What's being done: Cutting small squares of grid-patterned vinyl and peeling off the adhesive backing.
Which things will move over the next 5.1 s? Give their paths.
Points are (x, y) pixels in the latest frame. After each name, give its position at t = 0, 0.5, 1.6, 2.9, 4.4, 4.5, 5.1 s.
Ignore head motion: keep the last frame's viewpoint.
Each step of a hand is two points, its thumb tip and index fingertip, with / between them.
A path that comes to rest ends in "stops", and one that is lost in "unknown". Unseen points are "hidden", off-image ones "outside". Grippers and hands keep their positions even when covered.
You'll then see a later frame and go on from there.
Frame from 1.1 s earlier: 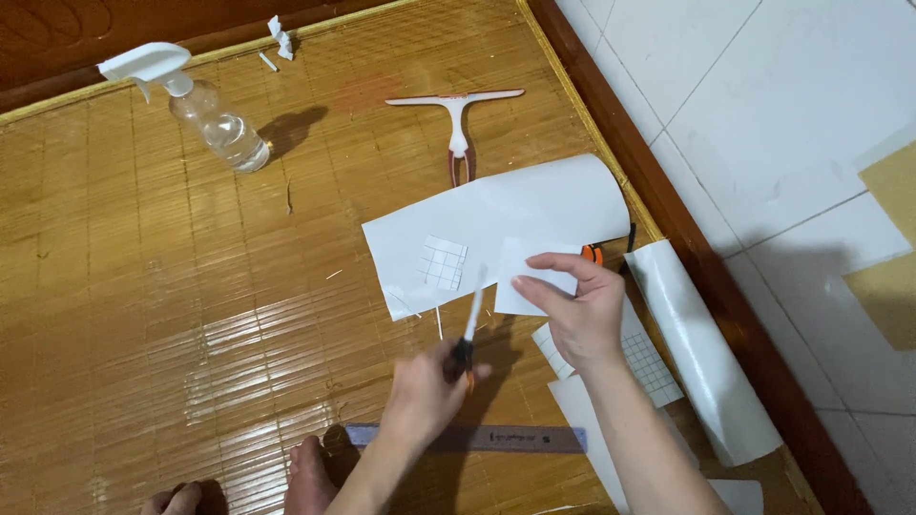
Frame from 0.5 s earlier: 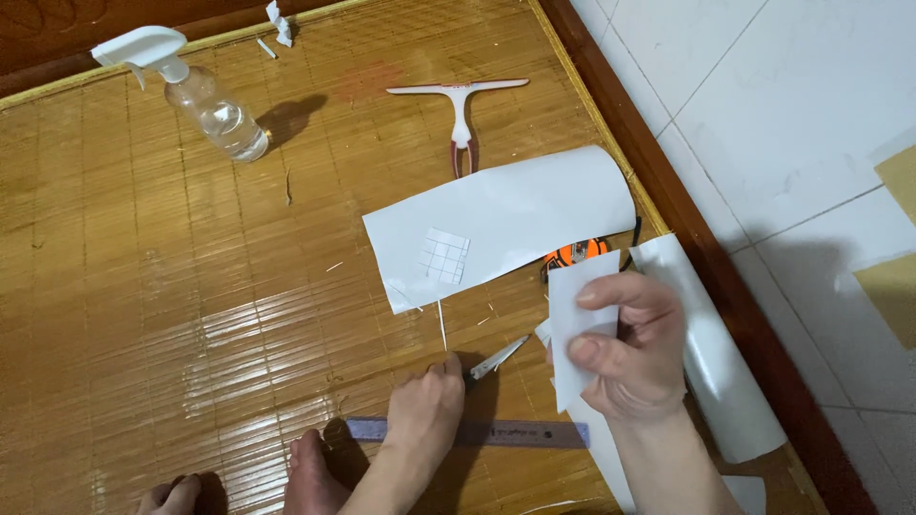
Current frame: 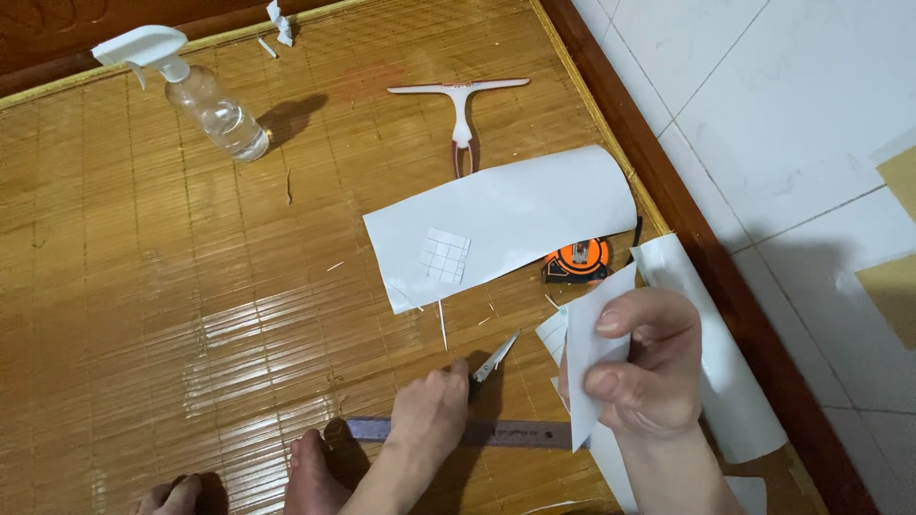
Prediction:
scissors with black and orange handles: (475, 378) (485, 380) (473, 404) (456, 381) (444, 363) stops
white vinyl square with green grid backing: (593, 355) (588, 336) (594, 301) (647, 372) (533, 360) (539, 364) (532, 376)
left hand: (454, 390)/(451, 381) (460, 399)/(463, 383) (433, 440)/(460, 404) (430, 423)/(435, 377) (447, 405)/(460, 394) (451, 408)/(464, 400) (462, 415)/(467, 423)
right hand: (598, 386)/(612, 333) (580, 360)/(598, 311) (583, 331)/(583, 300) (627, 415)/(640, 357) (537, 412)/(509, 283) (543, 416)/(516, 286) (588, 381)/(576, 385)

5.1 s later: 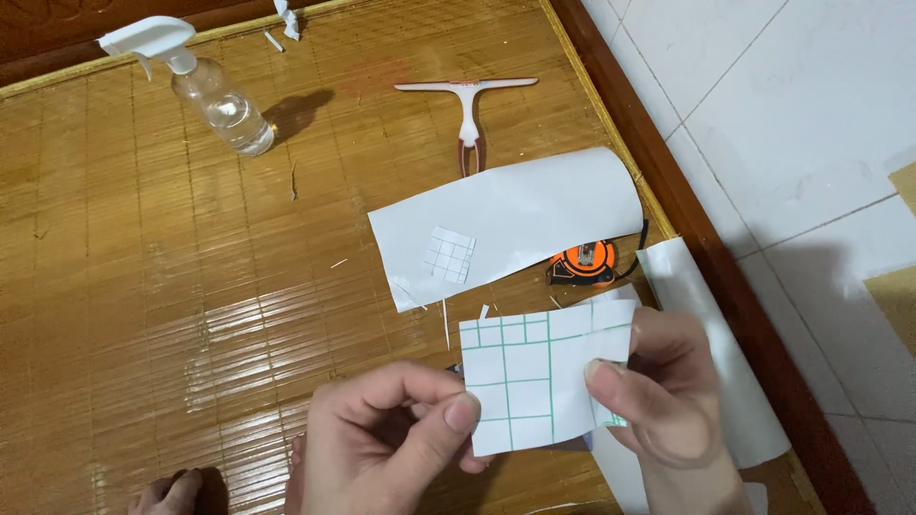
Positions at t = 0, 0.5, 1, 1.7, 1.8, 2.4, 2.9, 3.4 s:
white vinyl square with green grid backing: (547, 376) (540, 378) (534, 384) (516, 401) (517, 414) (545, 476) (543, 474) (559, 478)
left hand: (475, 413)/(480, 422) (473, 399)/(475, 409) (472, 400)/(475, 405) (468, 399)/(458, 361) (496, 418)/(478, 356) (536, 443)/(537, 425) (542, 430)/(554, 426) (568, 438)/(559, 435)
right hand: (603, 382)/(590, 386) (592, 404)/(617, 409) (576, 416)/(618, 402) (568, 411)/(560, 384) (563, 412)/(554, 391) (554, 455)/(557, 433) (553, 435)/(560, 431) (548, 439)/(560, 433)

